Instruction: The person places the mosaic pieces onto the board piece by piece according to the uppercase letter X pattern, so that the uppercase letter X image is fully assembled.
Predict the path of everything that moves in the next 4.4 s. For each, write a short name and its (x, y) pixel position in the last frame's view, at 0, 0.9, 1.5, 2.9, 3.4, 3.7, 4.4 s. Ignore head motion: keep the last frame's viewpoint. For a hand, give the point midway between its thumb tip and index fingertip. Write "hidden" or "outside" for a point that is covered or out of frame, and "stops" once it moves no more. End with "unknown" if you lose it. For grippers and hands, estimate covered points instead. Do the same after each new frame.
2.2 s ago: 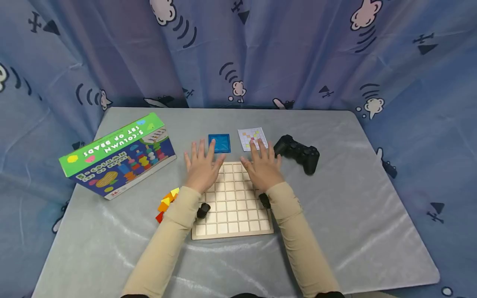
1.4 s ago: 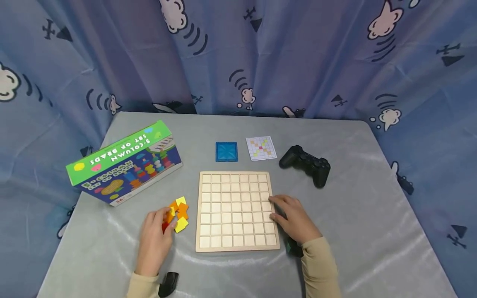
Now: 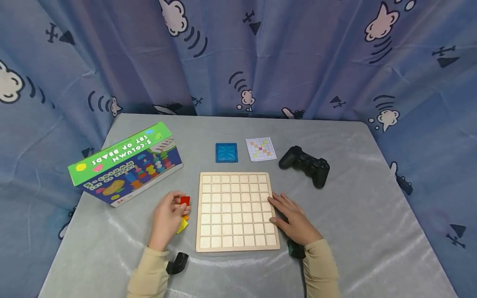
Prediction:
red square tile: (185, 200) (216, 187) stops
orange square tile: (168, 218) (168, 218) (168, 218) (168, 217) (167, 212) (187, 199) (241, 181)
left hand: (194, 199) (224, 186) (226, 185) (179, 214) (180, 210) (199, 198) (252, 182)

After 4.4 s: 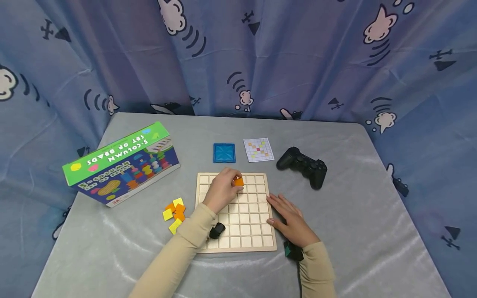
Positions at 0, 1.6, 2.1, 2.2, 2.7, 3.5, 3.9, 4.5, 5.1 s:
orange square tile: (238, 182) (252, 189) stops
yellow square tile: (168, 214) (168, 214) (168, 214) (168, 214) (168, 214) (168, 214) (167, 214) (193, 199) (224, 195)
left hand: (250, 183) (263, 188) (258, 189) (250, 193) (185, 212) (179, 213) (178, 212) (204, 198) (233, 196)

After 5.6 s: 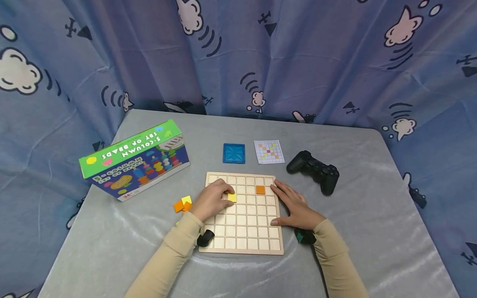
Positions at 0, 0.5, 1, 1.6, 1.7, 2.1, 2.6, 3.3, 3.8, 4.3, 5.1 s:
orange square tile: (178, 206) (178, 206) (178, 206) (178, 205) (178, 205) (178, 205) (211, 189) (250, 200) stops
left hand: (242, 198) (242, 198) (206, 198) (188, 207) (188, 207) (188, 206) (219, 190) (257, 200) (259, 199) (254, 199) (194, 222)

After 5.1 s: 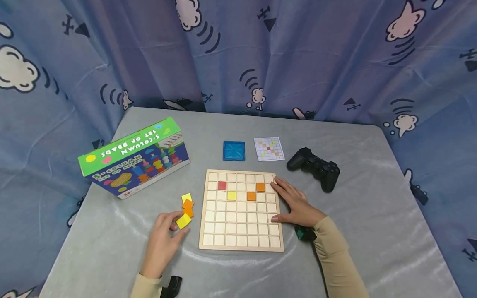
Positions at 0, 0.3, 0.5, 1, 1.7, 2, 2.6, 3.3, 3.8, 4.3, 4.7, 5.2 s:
yellow square tile: (182, 223) (182, 223) (182, 222) (216, 210) (241, 206) stops
yellow square tile: (186, 219) (186, 219) (186, 219) (186, 219) (186, 219) (186, 219) (186, 219) (186, 220) (187, 222) (193, 218) (222, 210) (232, 216)
left hand: (195, 220) (193, 221) (193, 221) (228, 210) (252, 207) (252, 206) (253, 206) (196, 220) (198, 223) (205, 218) (233, 212) (243, 217)

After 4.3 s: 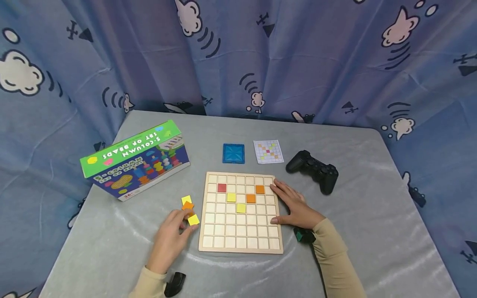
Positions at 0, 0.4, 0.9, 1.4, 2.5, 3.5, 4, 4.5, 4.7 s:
yellow square tile: (193, 219) (221, 212) (232, 218) stops
orange square tile: (188, 206) (188, 206) (188, 206) (188, 206) (187, 207) (186, 208) (236, 213) (252, 220) (253, 220)
left hand: (205, 219) (232, 213) (243, 218) (242, 218) (196, 205) (199, 208) (248, 212) (264, 222) (264, 221)

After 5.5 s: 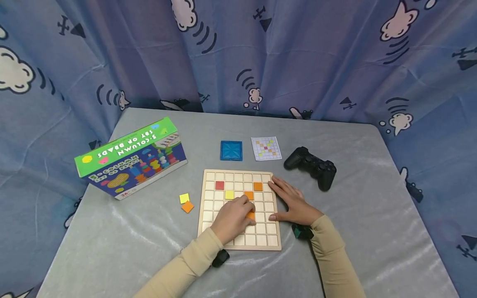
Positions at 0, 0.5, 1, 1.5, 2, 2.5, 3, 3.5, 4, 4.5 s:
orange square tile: (187, 207) (187, 208) (188, 210) (187, 209) (204, 222) (214, 227) (217, 227) stops
left hand: (263, 217) (219, 203) (199, 210) (198, 210) (214, 221) (225, 228) (229, 228) (222, 215) (193, 201) unknown

